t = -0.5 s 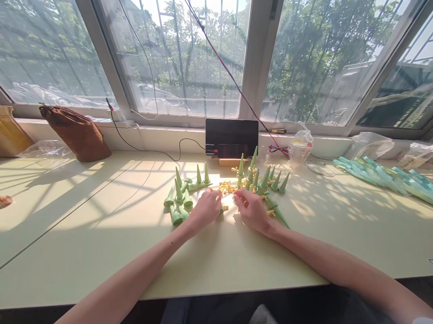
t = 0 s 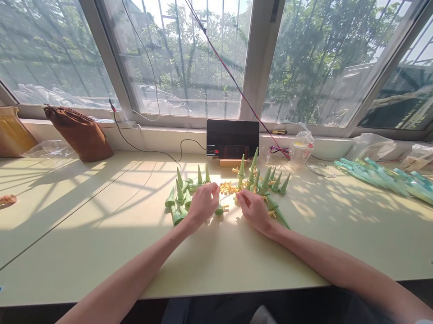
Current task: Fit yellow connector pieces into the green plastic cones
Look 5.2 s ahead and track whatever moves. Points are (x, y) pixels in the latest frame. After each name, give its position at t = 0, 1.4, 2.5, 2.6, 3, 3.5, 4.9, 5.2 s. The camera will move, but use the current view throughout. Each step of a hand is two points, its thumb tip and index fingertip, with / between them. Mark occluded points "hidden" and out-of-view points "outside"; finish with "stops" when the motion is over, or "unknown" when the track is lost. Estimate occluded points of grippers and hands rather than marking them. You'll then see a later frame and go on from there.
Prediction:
green plastic cone: (219, 210) (223, 205) (225, 194) (225, 193) stops
left hand: (219, 189)/(218, 197) (224, 201)/(226, 202) (231, 197)/(228, 194) (230, 197)/(227, 194) (229, 194)/(225, 195) (228, 193)/(226, 194) (228, 195)/(229, 194) (230, 197)/(231, 194)
right hand: (239, 195)/(240, 204) (237, 200)/(237, 207) (236, 198)/(234, 201) (236, 198)/(234, 200) (236, 197)/(234, 199) (236, 198)/(233, 196) (236, 197)/(234, 199) (237, 196)/(240, 208)

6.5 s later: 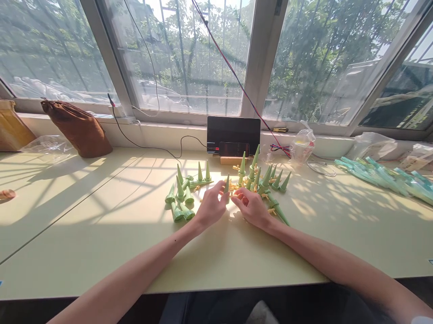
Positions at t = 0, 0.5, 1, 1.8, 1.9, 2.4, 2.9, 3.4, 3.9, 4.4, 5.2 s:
green plastic cone: (227, 190) (228, 190) (229, 190) (229, 190) (229, 190) (228, 190) (227, 189) (228, 189) (228, 193) (228, 192) (233, 201)
left hand: (228, 193)/(230, 191) (229, 194)/(232, 191) (230, 194)/(232, 191) (231, 194)/(233, 191) (231, 194)/(233, 191) (231, 194)/(232, 191) (235, 197)/(233, 197) (233, 197)/(233, 198) (233, 195)/(236, 196) (233, 195)/(236, 195) (238, 204)/(241, 203)
right hand: (234, 197)/(236, 200) (235, 195)/(240, 206) (237, 195)/(243, 207) (237, 196)/(244, 206) (237, 195)/(244, 206) (236, 195)/(239, 204) (235, 196)/(238, 202) (236, 196)/(240, 205) (237, 195)/(241, 204) (237, 194)/(242, 205) (238, 194)/(237, 198)

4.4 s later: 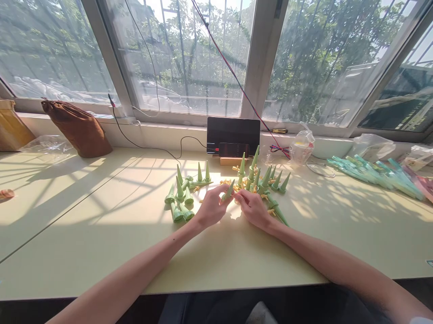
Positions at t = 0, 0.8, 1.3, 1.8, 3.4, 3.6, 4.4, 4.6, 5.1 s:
green plastic cone: (228, 193) (233, 202) (237, 201) (235, 198) stops
left hand: (233, 196)/(236, 196) (238, 205)/(241, 204) (231, 198)/(234, 198) (227, 191)/(228, 193) (226, 192)/(227, 195) (226, 192)/(227, 195) (223, 189)/(226, 192) (224, 189)/(226, 192) (224, 194)/(228, 193)
right hand: (237, 195)/(242, 206) (238, 195)/(237, 198) (239, 192)/(244, 200) (240, 192)/(244, 181) unknown

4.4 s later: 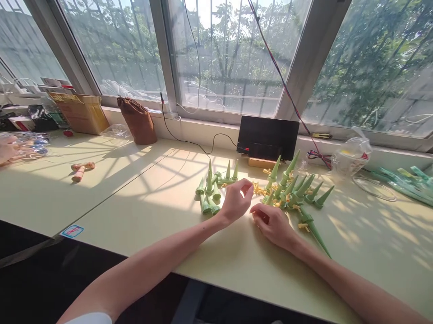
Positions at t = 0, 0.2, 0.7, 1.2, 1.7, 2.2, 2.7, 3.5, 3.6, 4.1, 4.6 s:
green plastic cone: (228, 171) (228, 171) (228, 171) (228, 171) (228, 171) (228, 166) (232, 159) (254, 182) (255, 184) (254, 187) (254, 187)
left hand: (252, 187)/(254, 191) (252, 188)/(254, 191) (252, 192)/(256, 192) (241, 183)/(246, 174) (236, 175)/(236, 169) (234, 174)/(234, 169) (237, 169)/(236, 154) (251, 195)/(258, 193) (252, 196)/(259, 196) (253, 197)/(259, 200) (253, 198)/(260, 199)
right hand: (256, 215)/(251, 217) (255, 214)/(251, 216) (256, 212)/(252, 215) (255, 213)/(251, 214) (253, 212)/(251, 216) (253, 213)/(250, 216) (254, 212)/(250, 214) (258, 208)/(252, 208) (264, 202)/(259, 201) (266, 194)/(268, 198) (264, 198)/(270, 205)

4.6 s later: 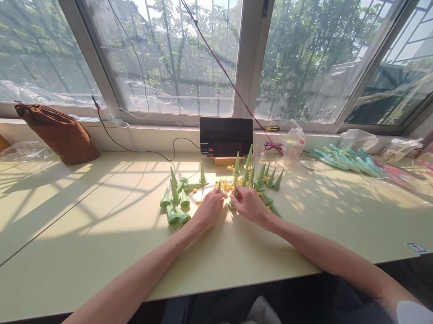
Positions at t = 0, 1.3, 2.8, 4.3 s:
green plastic cone: (219, 189) (215, 186) (218, 189) (213, 195)
left hand: (223, 199)/(230, 198) (220, 205)/(228, 204) (222, 201)/(228, 202) (221, 209)/(227, 208)
right hand: (232, 196)/(238, 201) (236, 206)/(231, 203) (237, 208)/(229, 206) (227, 199)/(229, 198)

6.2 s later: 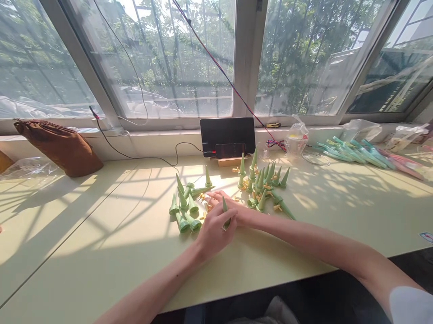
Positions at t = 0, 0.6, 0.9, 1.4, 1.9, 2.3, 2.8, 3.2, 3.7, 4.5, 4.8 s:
green plastic cone: (208, 178) (208, 178) (208, 178) (208, 178) (208, 178) (208, 178) (208, 178) (208, 178) (205, 178) (203, 188) (207, 190)
left hand: (234, 217)/(241, 218) (232, 215)/(238, 216) (232, 215)/(239, 216) (233, 216)/(239, 217) (232, 216)/(239, 216) (233, 216)/(240, 216) (234, 225)/(241, 226) stops

